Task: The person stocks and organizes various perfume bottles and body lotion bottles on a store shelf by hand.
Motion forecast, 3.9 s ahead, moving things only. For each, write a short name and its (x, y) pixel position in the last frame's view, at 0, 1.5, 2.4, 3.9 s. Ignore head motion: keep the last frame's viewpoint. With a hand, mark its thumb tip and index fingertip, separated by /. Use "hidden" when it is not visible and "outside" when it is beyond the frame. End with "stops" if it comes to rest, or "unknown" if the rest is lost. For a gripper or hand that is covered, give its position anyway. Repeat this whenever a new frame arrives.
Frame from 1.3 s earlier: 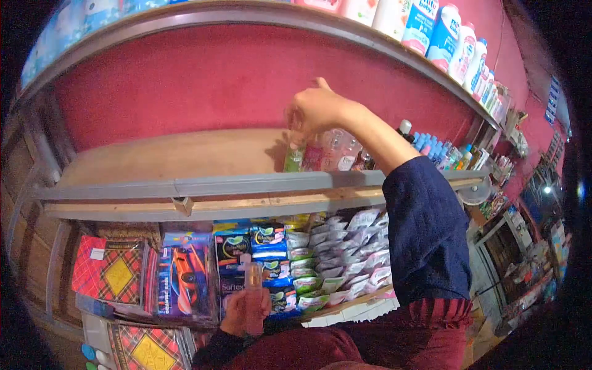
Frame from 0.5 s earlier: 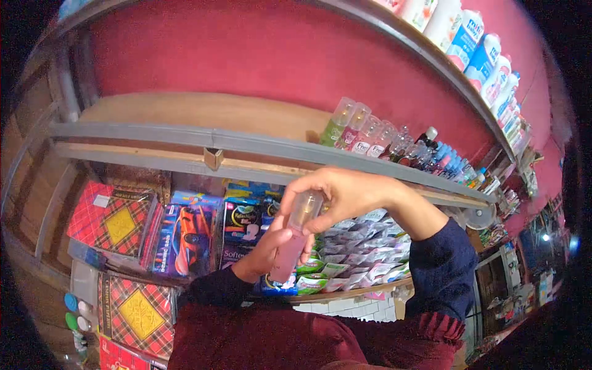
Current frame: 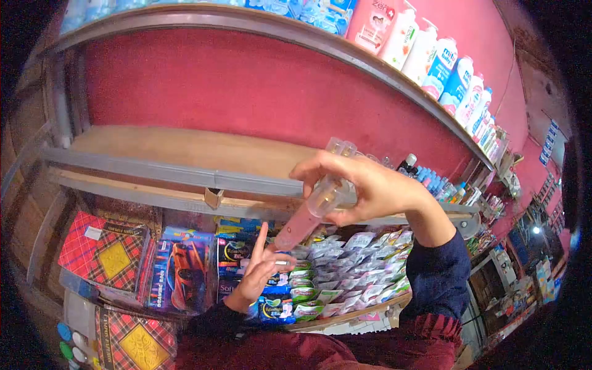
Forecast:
pink perfume bottle: (310, 216) (309, 163) stops
left hand: (273, 259)/(265, 225) (275, 259)/(279, 238) (298, 282)/(304, 266) outside
right hand: (331, 213)/(301, 175) (308, 156)/(316, 143) (418, 211)/(420, 193) outside

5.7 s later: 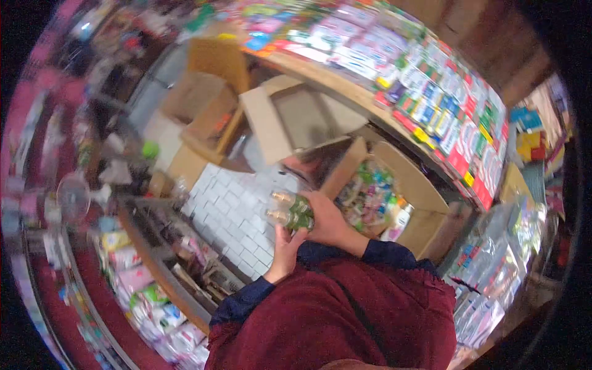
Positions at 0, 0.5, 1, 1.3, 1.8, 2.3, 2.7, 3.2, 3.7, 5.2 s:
green perfume bottle: (293, 204) (188, 330) outside outside outside outside stops
green perfume bottle: (290, 219) (187, 351) outside outside outside outside outside outside outside outside
left hand: (302, 230)/(285, 207) (188, 350)/(180, 341) outside outside outside outside outside outside outside outside
right hand: (299, 229)/(301, 194) (195, 342)/(184, 334) outside outside unknown

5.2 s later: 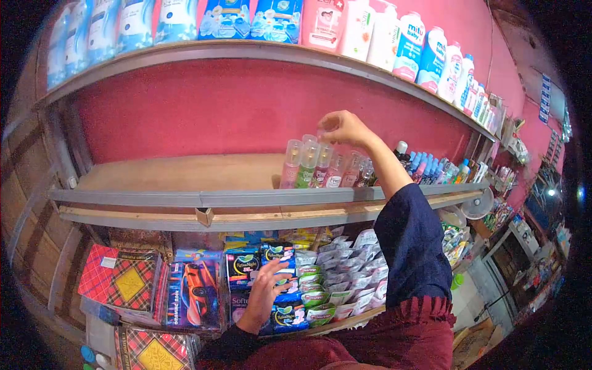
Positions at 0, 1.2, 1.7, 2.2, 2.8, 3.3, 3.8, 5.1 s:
left hand: (265, 274)/(277, 261) (355, 310)/(364, 305) outside unknown
right hand: (324, 138)/(322, 127) (438, 280)/(437, 277) unknown

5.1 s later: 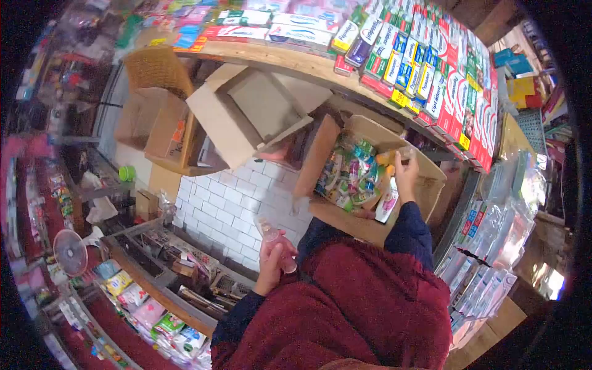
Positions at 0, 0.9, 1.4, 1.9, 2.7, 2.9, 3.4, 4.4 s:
pink perfume bottle: (278, 246) outside outside outside outside outside outside outside
orange perfume bottle: (392, 157) outside outside outside outside outside stops
left hand: (281, 244)/(282, 231) outside outside outside outside outside outside outside
right hand: (397, 152)/(403, 148) outside outside outside unknown

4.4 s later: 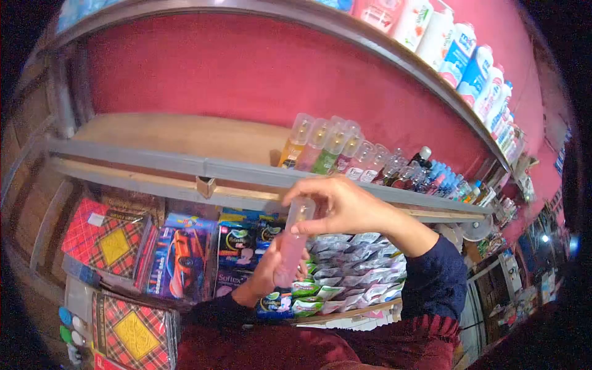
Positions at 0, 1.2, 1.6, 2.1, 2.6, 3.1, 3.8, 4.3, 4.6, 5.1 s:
pink perfume bottle: (293, 242) (342, 71) (321, 113) (324, 120) (328, 122) hidden hidden hidden hidden hidden
left hand: (281, 245)/(298, 237) (276, 253)/(299, 243) (275, 256)/(294, 252) (274, 255)/(291, 251) (297, 269)/(309, 265) (395, 350)/(399, 350) outside unknown
right hand: (300, 231)/(292, 205) (357, 67)/(359, 43) (323, 113)/(321, 96) (323, 117)/(320, 109) (397, 124)/(399, 102) outside unknown

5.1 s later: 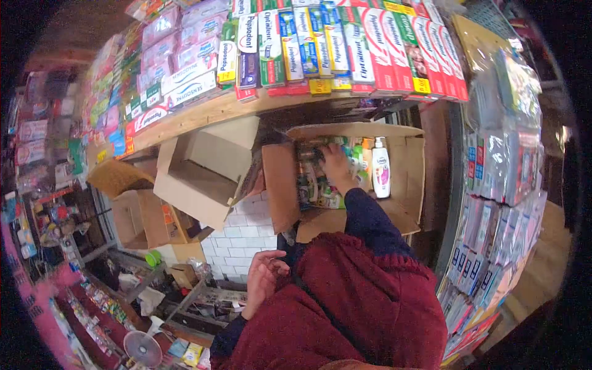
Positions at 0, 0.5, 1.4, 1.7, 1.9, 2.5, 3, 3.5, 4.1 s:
teal perfume bottle: hidden (313, 161) (269, 258) (266, 281) (255, 309) outside outside outside outside
green floral-label perfume bottle: hidden hidden hidden (319, 154) (270, 204) outside outside outside outside
left hand: (261, 265)/(274, 253) (289, 245)/(284, 231) (290, 263)/(277, 253) (285, 283)/(272, 277) (275, 306)/(266, 306) outside outside outside outside
right hand: (321, 162)/(323, 148) (317, 168)/(319, 153) (325, 161)/(328, 145) (316, 160)/(320, 148) (269, 215)/(268, 197) outside outside outside outside

